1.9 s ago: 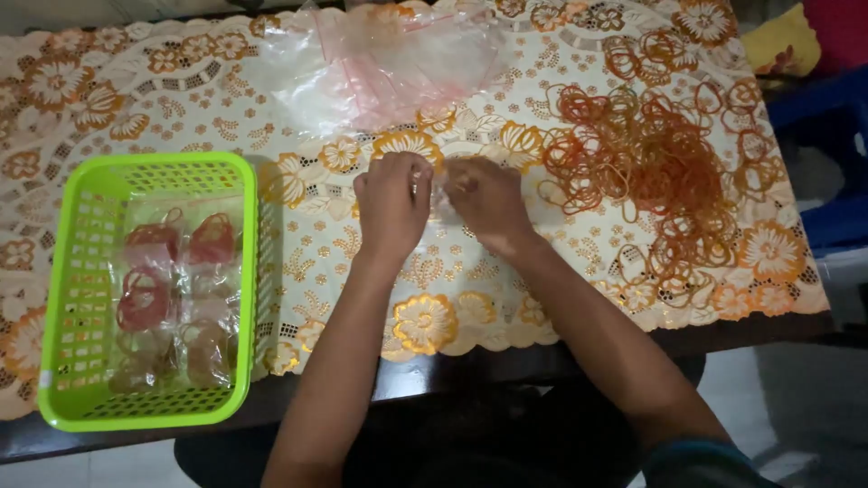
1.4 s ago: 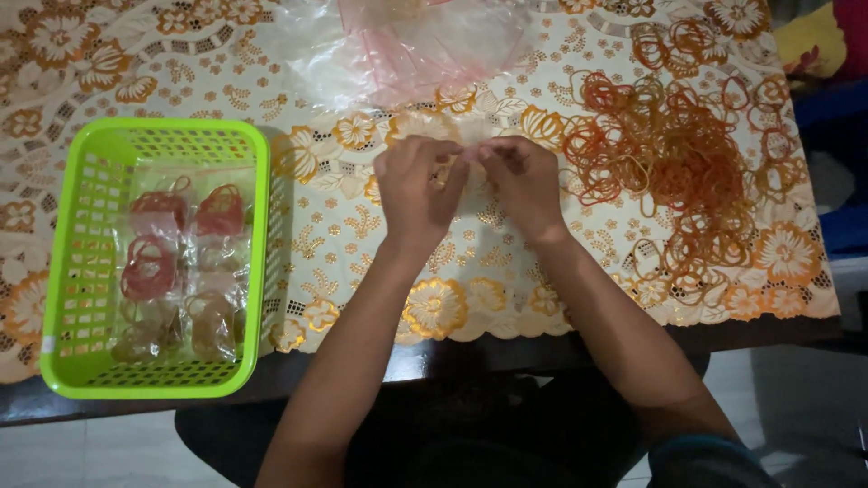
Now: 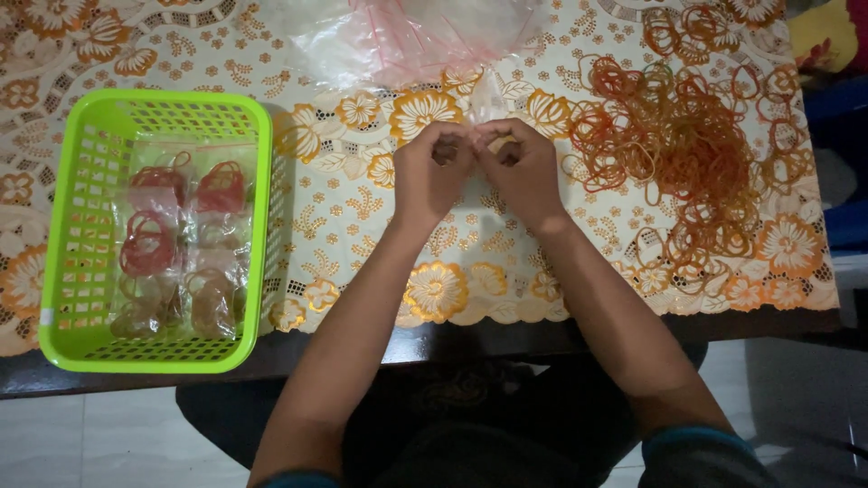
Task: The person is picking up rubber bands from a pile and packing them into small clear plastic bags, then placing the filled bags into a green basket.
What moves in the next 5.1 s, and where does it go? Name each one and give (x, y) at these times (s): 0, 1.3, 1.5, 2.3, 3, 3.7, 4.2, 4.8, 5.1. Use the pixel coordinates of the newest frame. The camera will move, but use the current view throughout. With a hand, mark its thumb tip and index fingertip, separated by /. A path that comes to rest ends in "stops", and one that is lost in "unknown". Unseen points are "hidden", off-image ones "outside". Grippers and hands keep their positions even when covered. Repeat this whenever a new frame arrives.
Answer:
small clear plastic bag: (484, 108) (482, 127) (479, 129) (478, 120) (478, 128) (497, 124) (484, 139) (482, 146) (480, 147)
left hand: (469, 143)/(472, 132) (466, 154)/(465, 150) (466, 154)/(465, 144) (460, 141)/(437, 164) (466, 155)/(450, 173) (504, 175)/(501, 125) (480, 159)/(498, 113) (492, 164)/(501, 118) (493, 168)/(498, 120)
right hand: (475, 144)/(479, 131) (498, 144)/(486, 133) (485, 151)/(477, 142) (495, 135)/(507, 131) (489, 144)/(501, 158) (513, 146)/(508, 158) (487, 160)/(483, 176) (491, 167)/(477, 172) (490, 169)/(474, 174)

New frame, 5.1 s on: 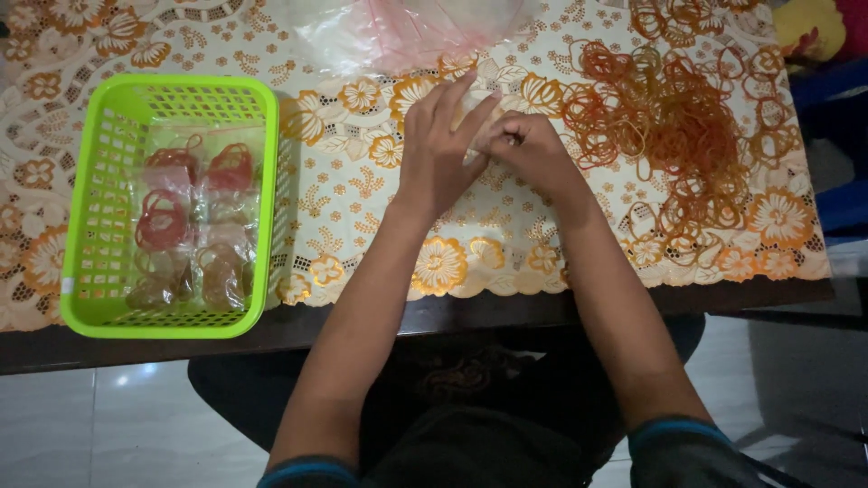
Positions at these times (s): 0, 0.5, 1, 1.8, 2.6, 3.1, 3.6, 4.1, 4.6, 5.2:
small clear plastic bag: (477, 122) (484, 126) (518, 125) (595, 149) (595, 151) (581, 147) (540, 155) (437, 162) stops
red rubber band: hidden hidden hidden hidden hidden hidden (607, 112) (483, 126) (480, 128) (484, 156)
left hand: (491, 145)/(494, 94) (489, 149)/(493, 96) (539, 145)/(528, 89) (599, 117)/(614, 131) (599, 118)/(620, 133) (583, 111)/(615, 110) (542, 118)/(578, 115) (431, 119)/(468, 119) (435, 124)/(471, 130) (445, 126)/(483, 134)
right hand: (488, 144)/(472, 148) (489, 151)/(484, 140) (536, 116)/(533, 99) (709, 125)/(707, 117) (712, 114)/(721, 103) (683, 110)/(682, 89) (613, 132)/(619, 109) (492, 131)/(492, 111) (491, 118)/(494, 103) (501, 151)/(487, 148)

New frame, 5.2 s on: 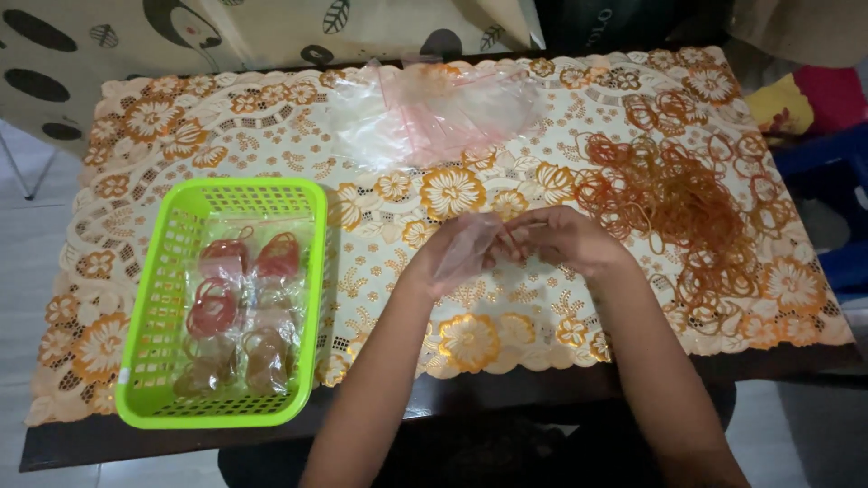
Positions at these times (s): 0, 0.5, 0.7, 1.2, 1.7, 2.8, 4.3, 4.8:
small clear plastic bag: (467, 247) (475, 267) (480, 262) (484, 260) (490, 280) (493, 275) (506, 214) (497, 215)
red rubber band: (509, 239) (528, 258) (529, 248) (502, 228) hidden hidden (494, 221) (487, 220)
left hand: (473, 214)/(507, 220) (487, 235)/(518, 254) (488, 228)/(517, 240) (497, 237)/(513, 248) (511, 257)/(511, 277) (515, 245)/(527, 244) (496, 226)/(495, 220) (483, 225)/(486, 226)
right hand: (524, 234)/(510, 231) (537, 275)/(535, 278) (540, 254)/(534, 258) (505, 238)/(496, 241) (499, 281)/(496, 294) (501, 275)/(488, 268) (522, 223)/(515, 208) (516, 227)/(519, 215)

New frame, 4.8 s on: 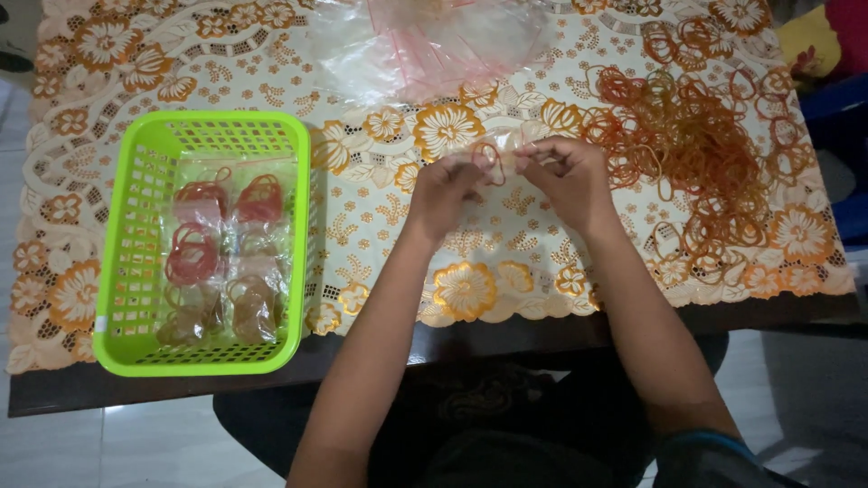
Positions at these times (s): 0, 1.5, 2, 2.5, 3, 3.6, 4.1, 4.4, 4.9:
small clear plastic bag: (499, 156) (489, 177) (490, 217) (617, 193) (648, 195) stops
red rubber band: (488, 161) (494, 185) (490, 231) (607, 208) (643, 210) (644, 209) stops
left hand: (484, 167)/(487, 169) (447, 132)/(499, 140) (490, 163)/(523, 191) (615, 146)/(657, 175) (648, 152)/(683, 182) (656, 150)/(679, 181) (654, 147)/(685, 178) stops
right hand: (520, 170)/(524, 157) (535, 162)/(525, 140) (510, 200)/(506, 188) (734, 112)/(718, 115) (763, 156)/(762, 152) (755, 136)/(764, 134) (806, 125)/(800, 121) (753, 136)/(759, 130) (764, 134)/(767, 134)

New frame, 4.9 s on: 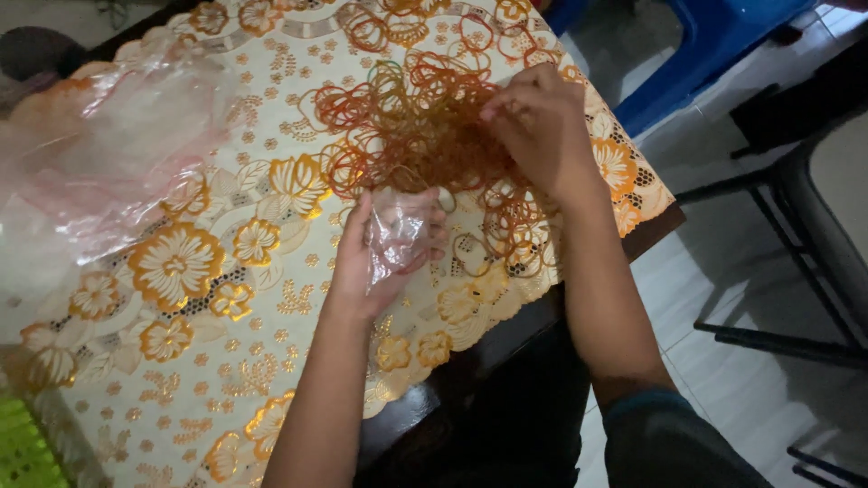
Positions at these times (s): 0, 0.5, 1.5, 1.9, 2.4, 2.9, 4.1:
small clear plastic bag: (399, 236) (296, 224) (259, 228) (259, 249) (272, 249) (319, 256) (324, 283)
red rubber band: (401, 252) (306, 242) (272, 251) (267, 264) (280, 266) hidden hidden
red rubber band: hidden (418, 174) (307, 199) (325, 251) (335, 255) (334, 199) hidden
left hand: (369, 190)/(437, 193) (241, 194)/(303, 171) (202, 210)/(269, 171) (194, 218)/(266, 179) (213, 217)/(289, 184) (277, 224)/(351, 217) (333, 236)/(351, 273)
right hand: (484, 114)/(482, 117) (431, 178)/(421, 161) (319, 192)/(310, 164) (335, 247)/(337, 267) (345, 264)/(346, 273) (335, 180)/(336, 185) (327, 312)/(332, 305)

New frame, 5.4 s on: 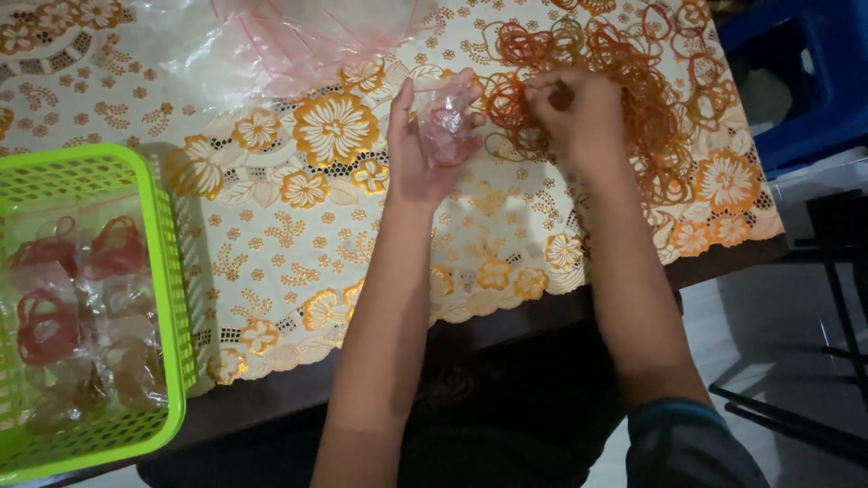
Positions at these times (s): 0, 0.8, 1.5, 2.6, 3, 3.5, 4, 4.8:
small clear plastic bag: (446, 122) (449, 126) (449, 127) (461, 144) (456, 146) (464, 151) (477, 158) (489, 159)
red rubber band: hidden hidden hidden (504, 100) (515, 100) (505, 148) (539, 100) (516, 107)
left hand: (411, 80)/(471, 71) (416, 82)/(476, 77) (416, 81)/(477, 75) (438, 90)/(503, 77) (437, 93)/(498, 77) (445, 85)/(512, 88) (466, 87)/(529, 110) (501, 102)/(535, 142)
right hand: (531, 97)/(525, 90) (530, 100)/(526, 91) (529, 91)/(530, 80) (515, 98)/(510, 86) (529, 94)/(524, 62) (504, 151)/(499, 161) (549, 84)/(551, 95) (518, 131)/(508, 141)

